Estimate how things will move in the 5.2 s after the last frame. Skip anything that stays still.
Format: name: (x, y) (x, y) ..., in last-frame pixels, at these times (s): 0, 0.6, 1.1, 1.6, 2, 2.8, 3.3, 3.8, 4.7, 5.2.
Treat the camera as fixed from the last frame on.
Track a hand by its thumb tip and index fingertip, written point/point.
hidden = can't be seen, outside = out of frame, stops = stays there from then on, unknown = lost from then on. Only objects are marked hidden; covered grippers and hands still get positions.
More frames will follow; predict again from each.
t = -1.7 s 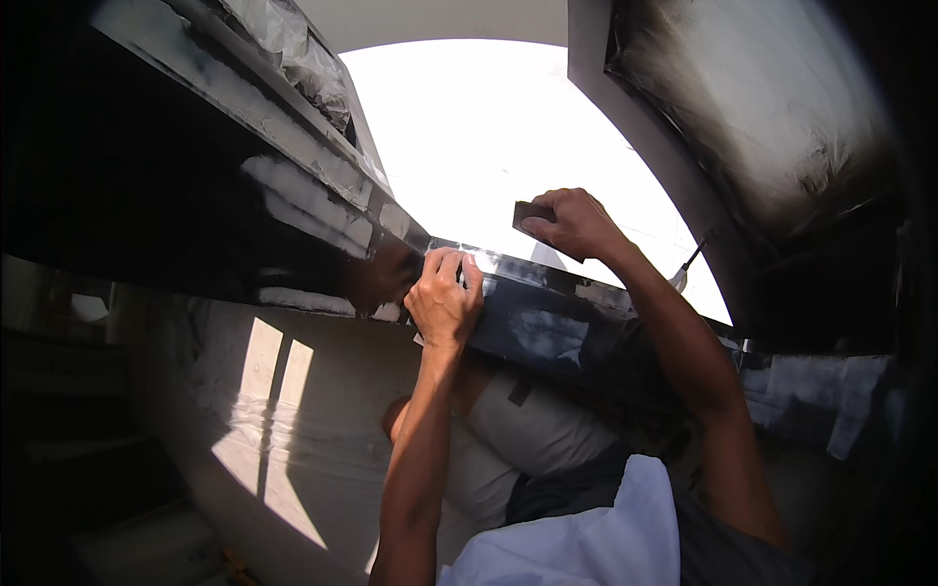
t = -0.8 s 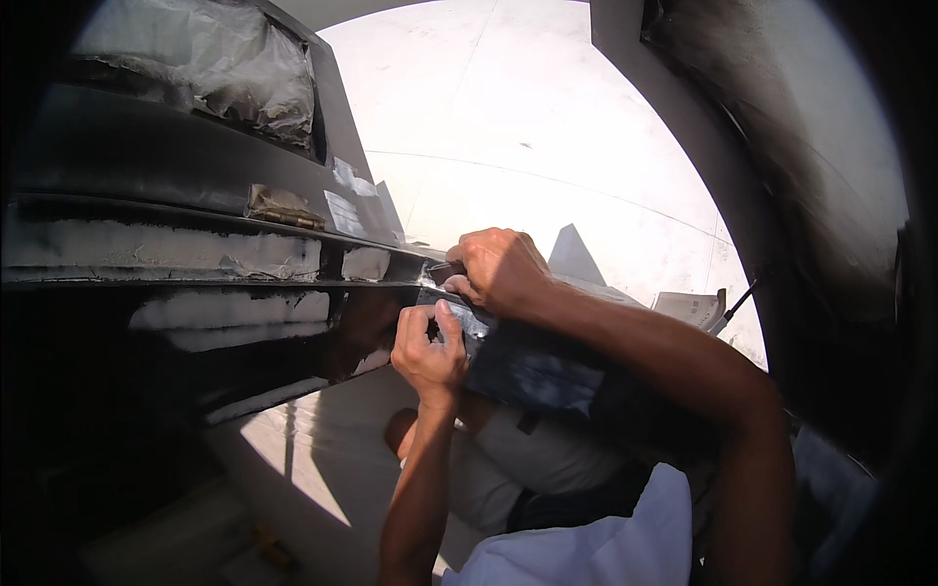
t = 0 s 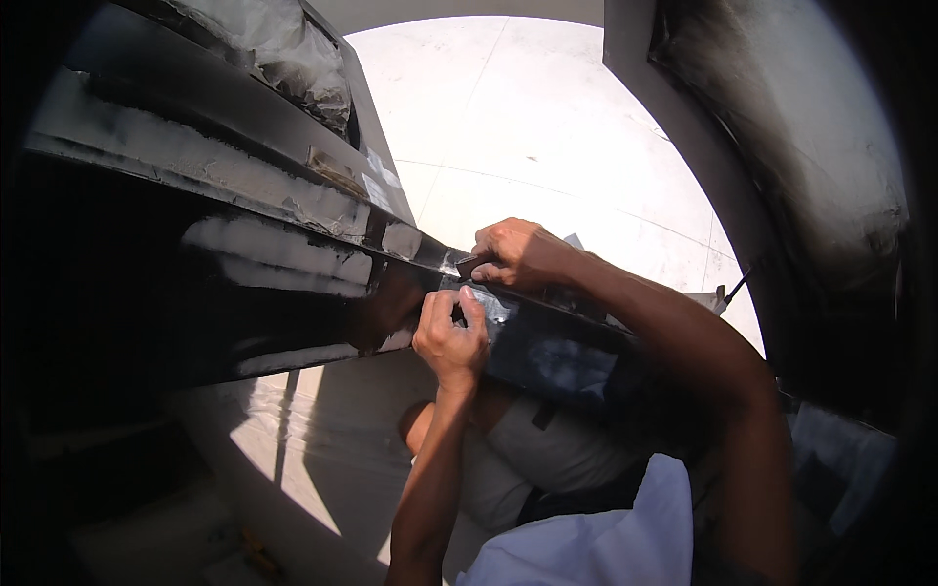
small folded sandpaper: (472, 265) (459, 252) (486, 268) (538, 232) (549, 249) (537, 294) (560, 304) (549, 319) (586, 327) (543, 290)
long sandpaper strip: hidden hidden hidden hidden hidden hidden hidden hidden (580, 433) (495, 421)
left hand: (464, 290)/(460, 304) (470, 289)/(465, 301) (467, 291)/(462, 302) (462, 281)/(460, 285) (530, 285)/(536, 283) (519, 313)/(518, 290) (541, 333)/(532, 307) (539, 331)/(530, 316) (553, 335)/(558, 353) (433, 390)/(441, 380)
right hand: (477, 277)/(479, 265) (460, 265)/(461, 254) (486, 277)/(489, 267) (521, 235)/(527, 225) (543, 259)/(538, 235) (574, 302)/(546, 260) (550, 320)/(546, 299) (551, 319)/(542, 310) (570, 322)/(575, 334) (543, 298)/(549, 283)

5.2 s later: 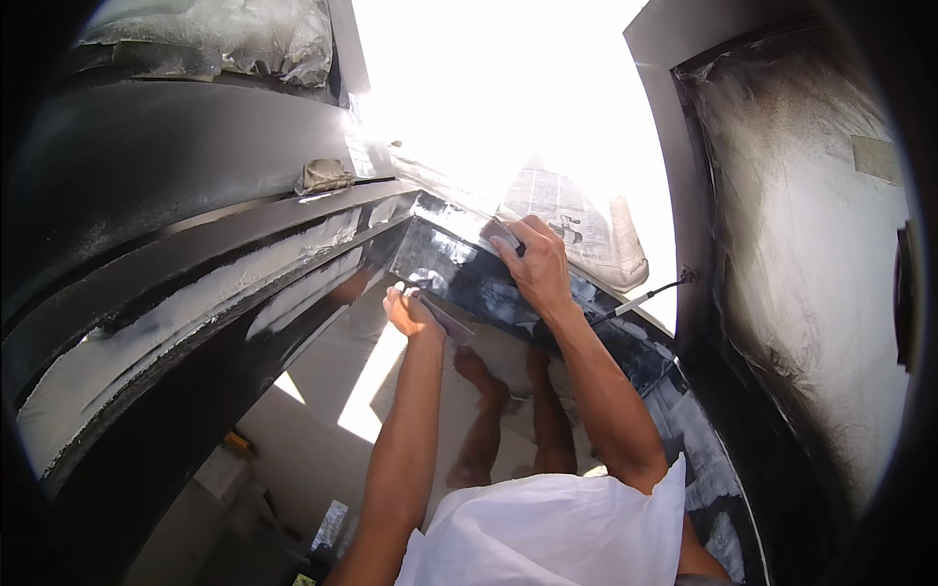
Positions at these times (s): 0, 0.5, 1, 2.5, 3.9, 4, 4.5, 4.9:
small folded sandpaper: (500, 234) (498, 257) (494, 248) (434, 211) (453, 214) (440, 206) (441, 207) (473, 226)
long sandpaper strip: (446, 318) (466, 303) (470, 298) (475, 299) (483, 300) (482, 299) stops
left hand: (394, 288)/(401, 278) (399, 281)/(404, 283) (400, 278)/(404, 281) (396, 269)/(400, 267) (408, 266)/(402, 278) (413, 252)/(400, 267) (405, 263)/(404, 270) (403, 271)/(401, 281)
right hand: (499, 243)/(506, 227) (500, 271)/(490, 245) (492, 257)/(486, 243) (433, 220)/(432, 210) (448, 225)/(453, 214) (439, 214)/(446, 203) (446, 218)/(450, 209) (475, 232)/(474, 219)

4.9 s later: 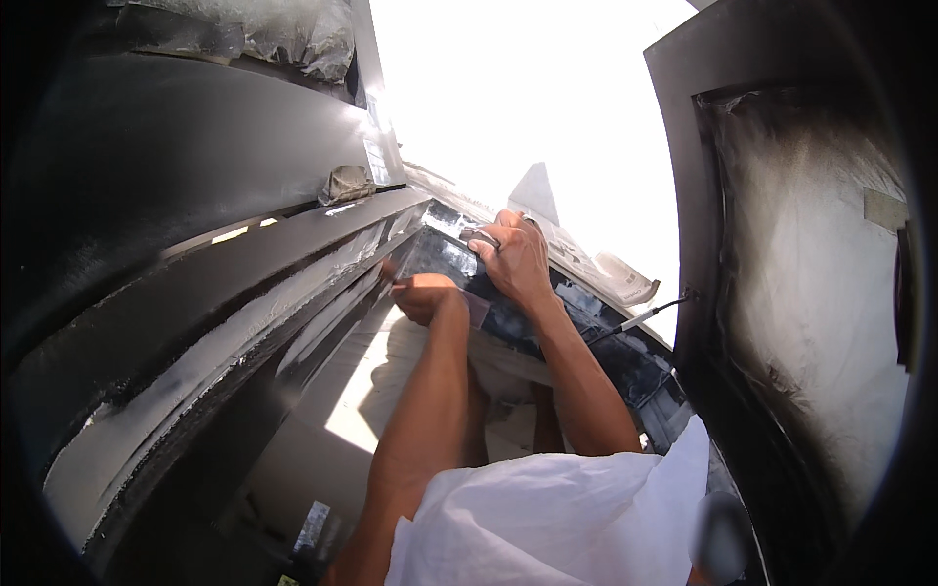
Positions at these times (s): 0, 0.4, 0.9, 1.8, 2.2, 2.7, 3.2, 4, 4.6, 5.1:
small folded sandpaper: (479, 237) (504, 255) (474, 280) (555, 285) (529, 262) (482, 231) (514, 244) (533, 254) (511, 228) (546, 246)
right hand: (481, 243)/(480, 230) (503, 262)/(500, 248) (477, 296)/(476, 286) (552, 292)/(553, 279) (523, 268)/(538, 261) (483, 241)/(501, 229) (505, 253)/(527, 240) (518, 260)/(536, 248) (493, 246)/(501, 211) (531, 257)/(543, 242)

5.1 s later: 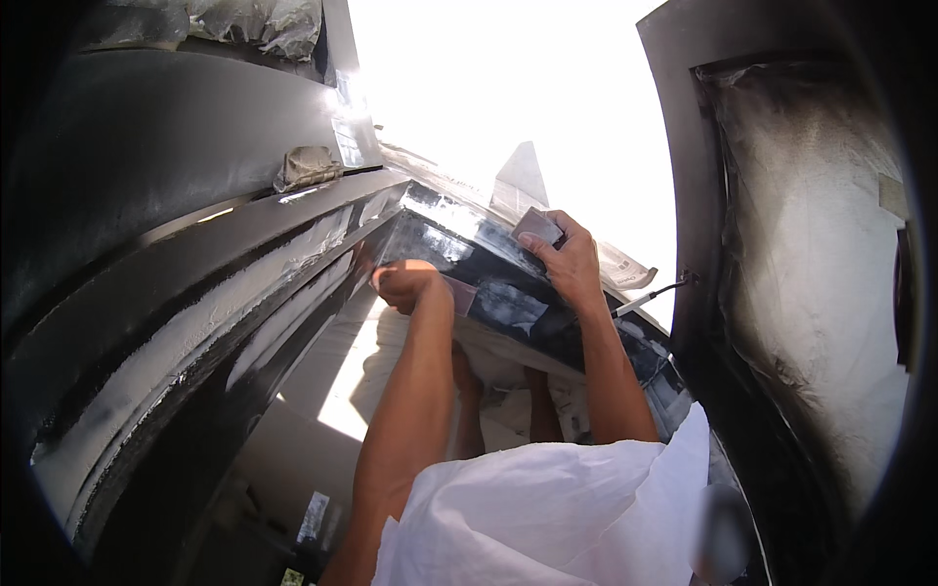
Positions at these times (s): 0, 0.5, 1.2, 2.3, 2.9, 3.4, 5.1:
small folded sandpaper: (538, 229) (547, 252) (499, 227) (477, 199) (470, 198) (433, 184) (430, 195)
right hand: (522, 240)/(534, 224) (525, 253)/(548, 242) (479, 238)/(507, 222) (454, 207)/(480, 190) (452, 207)/(475, 191) (422, 195)/(449, 179) (421, 198)/(450, 192)

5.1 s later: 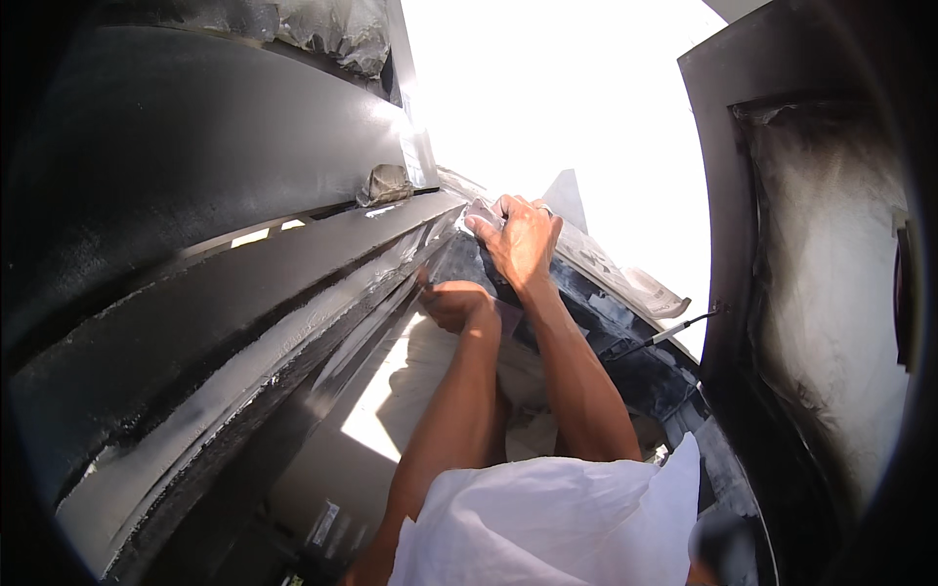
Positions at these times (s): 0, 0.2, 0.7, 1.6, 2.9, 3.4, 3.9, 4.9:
small folded sandpaper: (482, 217) (480, 216) (480, 210) (484, 204) (483, 205) (482, 202) (479, 209) (516, 202)
right hand: (474, 220)/(501, 216) (472, 214)/(498, 213) (470, 206)/(500, 209) (474, 215)/(501, 210) (471, 213)/(496, 206) (469, 211)/(497, 206) (468, 216)/(494, 211) (505, 204)/(516, 196)

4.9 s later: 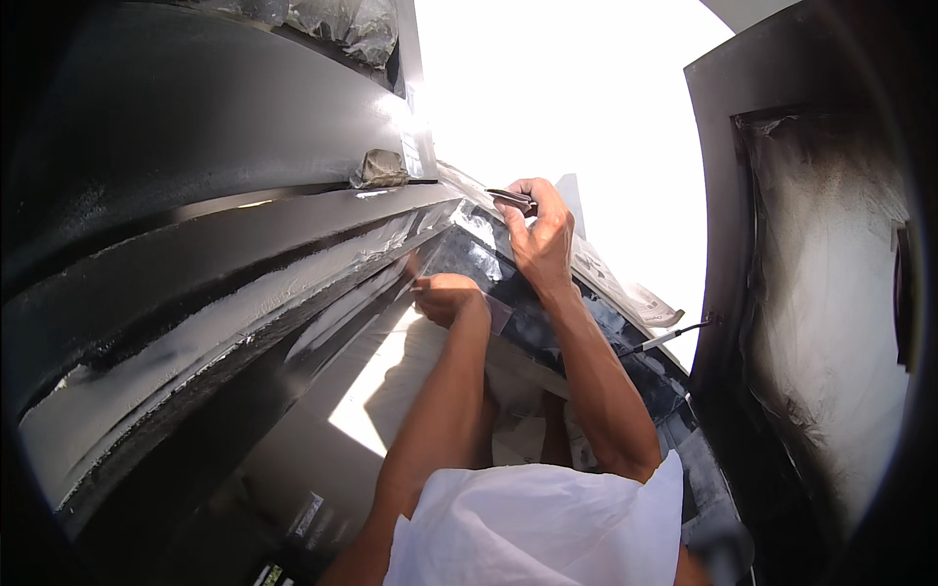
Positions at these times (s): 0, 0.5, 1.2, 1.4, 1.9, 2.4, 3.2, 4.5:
small folded sandpaper: (511, 199) (480, 206) (480, 203) (483, 205) (490, 197) (481, 200) stops
left hand: (420, 279)/(420, 287) (417, 272)/(425, 268) (425, 280)/(433, 284) (427, 279)/(434, 284) (427, 279)/(434, 284) (422, 277)/(428, 278) (424, 278)/(431, 283) (425, 280)/(431, 286)
right hand: (500, 201)/(512, 194) (473, 210)/(496, 217) (475, 212)/(496, 217) (477, 208)/(496, 215) (479, 198)/(500, 210) (477, 206)/(498, 208) stops

